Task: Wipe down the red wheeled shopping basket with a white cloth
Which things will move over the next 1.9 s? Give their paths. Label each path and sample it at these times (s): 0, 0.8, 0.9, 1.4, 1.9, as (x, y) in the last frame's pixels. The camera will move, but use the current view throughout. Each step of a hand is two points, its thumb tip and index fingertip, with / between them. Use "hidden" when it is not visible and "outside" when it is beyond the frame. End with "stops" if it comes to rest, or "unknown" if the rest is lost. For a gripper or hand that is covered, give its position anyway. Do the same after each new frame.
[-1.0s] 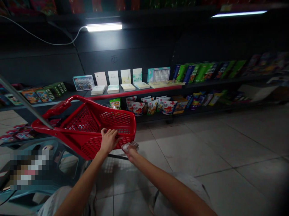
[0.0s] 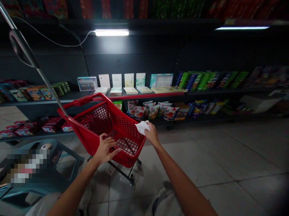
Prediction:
red wheeled shopping basket: (110, 132) (114, 137) (113, 137) (116, 139) (116, 146)
white cloth: (142, 127) (134, 136) (133, 138) (132, 134) (134, 122)
left hand: (119, 148)/(115, 151) (102, 144)/(106, 133) (101, 140)/(100, 129) (97, 140)/(98, 128) (95, 143)/(99, 129)
right hand: (147, 130)/(145, 123) (138, 137)/(137, 134) (137, 139)/(137, 135) (136, 136)/(135, 125) (137, 124)/(138, 114)

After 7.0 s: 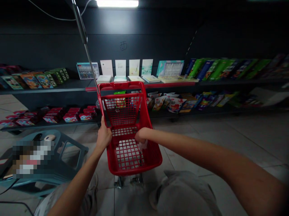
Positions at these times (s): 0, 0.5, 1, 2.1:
white cloth: (143, 144) (122, 103) (117, 122) (127, 101)
right hand: (130, 133)/(131, 130) (124, 105)/(121, 99) (116, 125)/(114, 124) (131, 103)/(129, 98)

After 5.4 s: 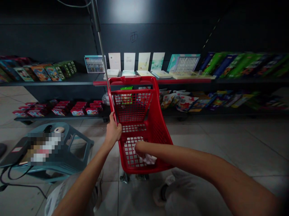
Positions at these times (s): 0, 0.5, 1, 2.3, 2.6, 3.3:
red wheeled shopping basket: (138, 127) (138, 127) (138, 130) (141, 113) (142, 115) (143, 115)
white cloth: hidden hidden (152, 110) (149, 128) (155, 124) (167, 116)
left hand: (118, 124)/(114, 112) (118, 124)/(115, 113) (117, 121)/(115, 110) (139, 139)/(135, 137) stops

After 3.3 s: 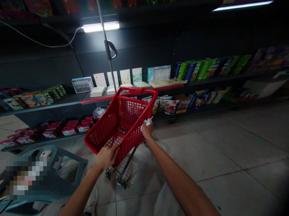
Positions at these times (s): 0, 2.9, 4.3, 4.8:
white cloth: (147, 123) (150, 123) (129, 145) (127, 146)
left hand: (118, 149)/(117, 150) (115, 147)/(112, 150) (112, 146)/(110, 149) (111, 144)/(108, 149)
right hand: (145, 122)/(147, 121) (152, 121)/(153, 122) (127, 143)/(128, 141) (130, 141)/(131, 141)

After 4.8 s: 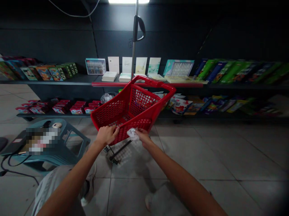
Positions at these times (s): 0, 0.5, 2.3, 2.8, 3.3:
white cloth: (133, 134) (135, 135) hidden hidden (162, 114)
left hand: (119, 128)/(115, 132) (120, 128)/(116, 132) (114, 129)/(108, 133) stops
right hand: (136, 130)/(137, 130) (132, 136)/(133, 135) unknown

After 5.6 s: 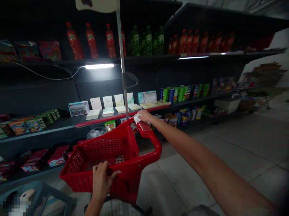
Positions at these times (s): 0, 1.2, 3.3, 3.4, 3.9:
red wheeled shopping basket: (111, 162) (111, 158) (117, 151) (117, 151) (109, 157)
white cloth: (137, 118) (145, 158) hidden (153, 145) (134, 136)
left hand: (118, 170)/(110, 170) (114, 164)/(110, 163) (131, 166)/(127, 171) (126, 167)/(121, 175) (97, 180)/(96, 186)
right hand: (140, 117)/(138, 117) (147, 168)/(143, 161) unknown

